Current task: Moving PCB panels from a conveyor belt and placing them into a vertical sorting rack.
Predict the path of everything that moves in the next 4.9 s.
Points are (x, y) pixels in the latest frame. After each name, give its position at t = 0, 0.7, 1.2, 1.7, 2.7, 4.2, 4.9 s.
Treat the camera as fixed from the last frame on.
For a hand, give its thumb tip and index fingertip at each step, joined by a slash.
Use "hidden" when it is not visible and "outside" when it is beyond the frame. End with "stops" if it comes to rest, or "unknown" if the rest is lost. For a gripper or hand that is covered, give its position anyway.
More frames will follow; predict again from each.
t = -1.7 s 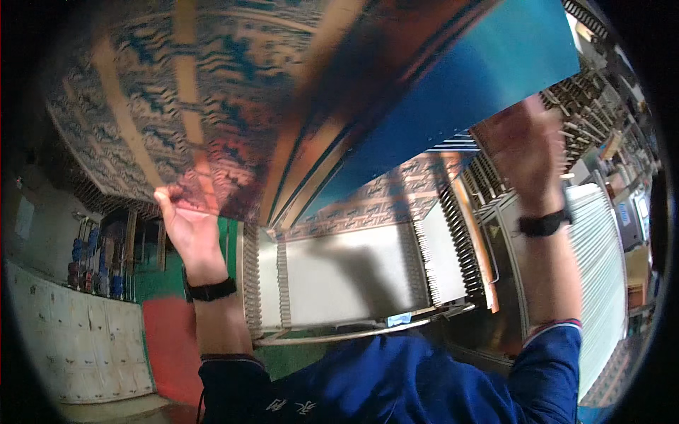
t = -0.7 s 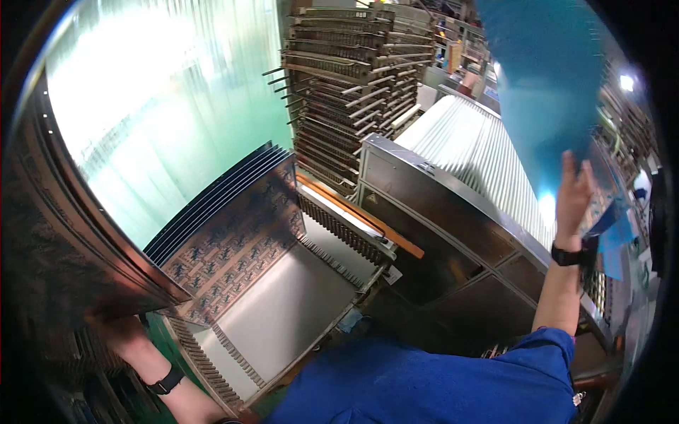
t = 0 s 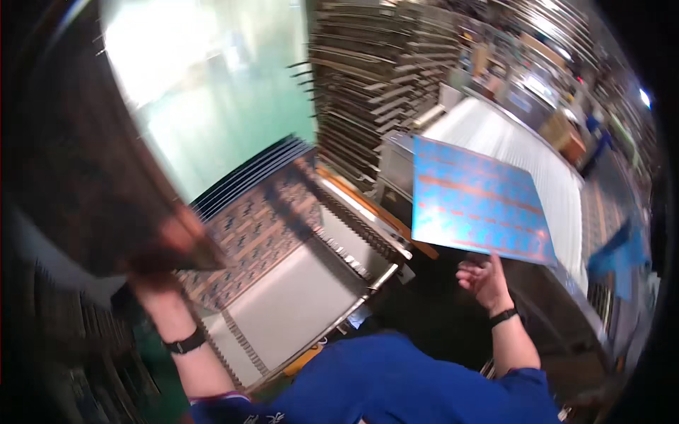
bunch of copper and blue PCB panels: (85, 159) (169, 159) (135, 209) (164, 204) (176, 208) (205, 188) (215, 194)
single blue-backed PCB panel: (477, 201) (386, 115) (227, 155) hidden hidden hidden hidden
left hand: (124, 258)/(141, 243) (126, 269)/(134, 252) (115, 301)/(121, 285) (79, 313)/(86, 304) (91, 291)/(94, 288) (116, 270)/(111, 275) (115, 287)/(111, 289)
right hand: (482, 255)/(468, 259) (477, 124)/(474, 86) (302, 104)/(270, 58) unknown

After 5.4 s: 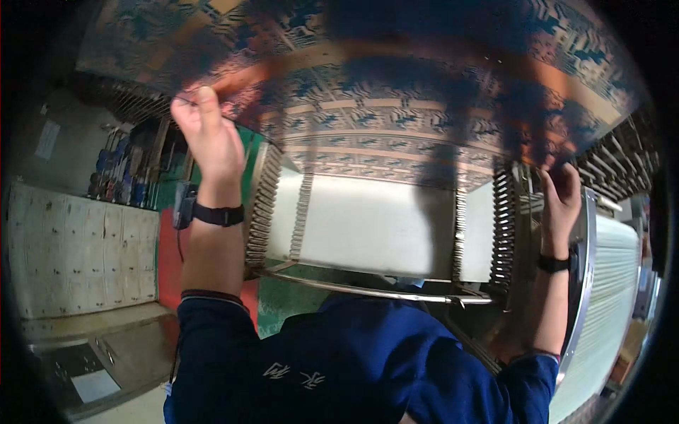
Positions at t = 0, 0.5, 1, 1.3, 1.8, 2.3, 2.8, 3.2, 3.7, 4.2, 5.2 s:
bunch of copper and blue PCB panels: (371, 64) (385, 69) (411, 79) (397, 81) (380, 86) (403, 154) (512, 232) (548, 268) stops
left hand: (198, 90)/(195, 86) (203, 104)/(197, 102) (203, 105)/(201, 105) (209, 101)/(201, 98) (222, 119)/(212, 112) (208, 122)/(205, 109) (318, 79)/(328, 58) (492, 133)/(495, 123) (542, 229)/(550, 209) (555, 250)/(557, 232) (578, 245)/(580, 237)
right hand: (546, 174)/(557, 162) (534, 174)/(539, 173) (515, 170)/(520, 164) (515, 170)/(519, 166) (518, 184)/(522, 178) (509, 181)/(512, 175) (585, 308)/(600, 309) unknown

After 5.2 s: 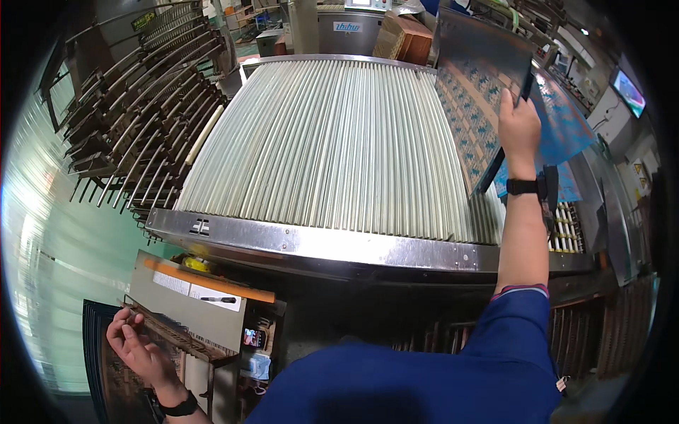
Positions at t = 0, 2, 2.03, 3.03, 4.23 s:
bunch of copper and blue PCB panels: (483, 101) (477, 93) (476, 91) (472, 85) (366, 89)
left hand: (120, 331)/(121, 320) (406, 188)/(397, 161) (432, 189)/(421, 160) (440, 175)/(442, 169) (148, 98)/(136, 85)
right hand: (507, 88)/(511, 94) (519, 78)/(521, 98) (517, 77)/(519, 97) (500, 73)/(504, 86) (603, 110)/(598, 89)

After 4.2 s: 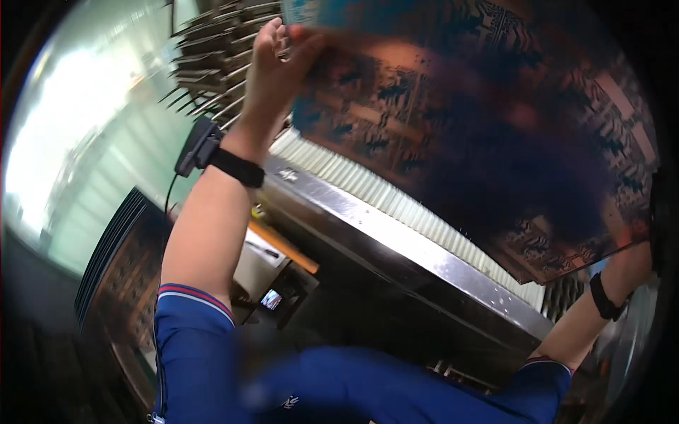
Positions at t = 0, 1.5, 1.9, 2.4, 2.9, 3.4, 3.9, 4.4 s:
bunch of copper and blue PCB panels: (477, 127) (237, 120) (144, 199) (120, 242) (68, 260) (65, 256) (64, 255) (84, 263)
left hand: (318, 45)/(303, 30) (102, 227)/(131, 209) (67, 310)/(75, 276) (81, 332)/(92, 313) (73, 352)/(73, 345) (62, 353)/(63, 346) (62, 349)/(63, 341) (59, 340)/(57, 329)
right hand: (650, 214)/(651, 194) (429, 109)/(402, 110) (297, 143)/(280, 161) (188, 174)/(166, 171) (93, 177)/(96, 166) (85, 178)/(88, 141) (74, 201)/(80, 185) (153, 162)/(145, 149)

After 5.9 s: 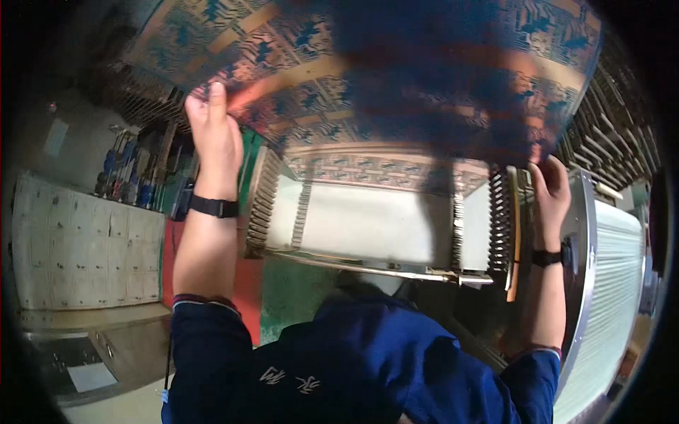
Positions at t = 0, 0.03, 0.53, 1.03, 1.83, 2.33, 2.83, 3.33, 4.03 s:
bunch of copper and blue PCB panels: (387, 69) (385, 69) (383, 78) (369, 95) (409, 157) (416, 163) (420, 149) (373, 118) (371, 111)
slotted metal PCB rack: (377, 217) (377, 217) (377, 217) (377, 217) (377, 217) (386, 215) (388, 203) (344, 165) (336, 159)
left hand: (211, 84)/(210, 81) (210, 86)/(210, 82) (191, 98)/(192, 93) (207, 106)/(198, 97) (407, 282)/(412, 259) (428, 285)/(424, 269) (420, 286)/(423, 271) (353, 244)/(345, 225) (347, 243)/(330, 227)
right hand: (529, 165)/(535, 155) (532, 167)/(538, 156) (504, 161)/(511, 160) (522, 175)/(523, 174) (532, 206)/(533, 201) (438, 289)/(437, 277) (441, 265)/(444, 250) (447, 296)/(443, 286) (440, 177)/(445, 164)

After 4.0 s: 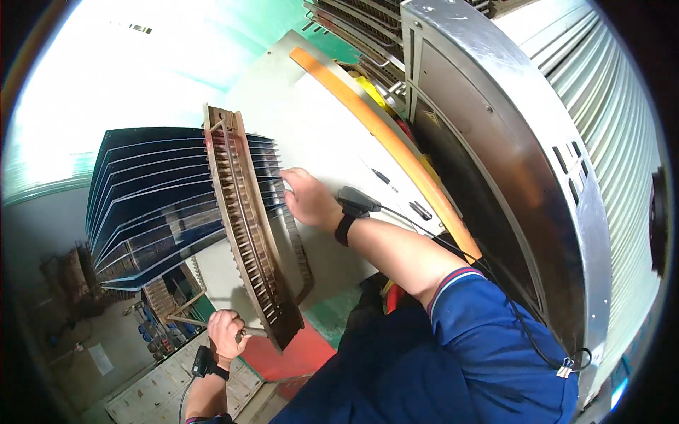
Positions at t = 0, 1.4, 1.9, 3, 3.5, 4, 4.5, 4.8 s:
bunch of copper and blue PCB panels: (175, 228) (172, 249) (176, 241) (177, 230) (182, 225) (179, 220) (179, 243) (179, 231)
slotted metal PCB rack: (217, 249) (228, 266) (227, 254) (230, 249) (225, 243) (228, 243) (243, 255) (243, 248)
left hand: (253, 336)/(239, 327) (247, 339)/(242, 332) (256, 339)/(241, 328) (255, 332)/(242, 322) (256, 332)/(242, 320) (263, 318)/(258, 306) (291, 306)/(290, 298) (289, 302)/(291, 295)
right hand: (287, 192)/(281, 172) (286, 183)/(288, 184) (291, 190)/(286, 190) (293, 199)/(288, 199) (295, 196)/(287, 193) (268, 324)/(252, 320) (289, 326)/(279, 320) (279, 309)/(279, 299)

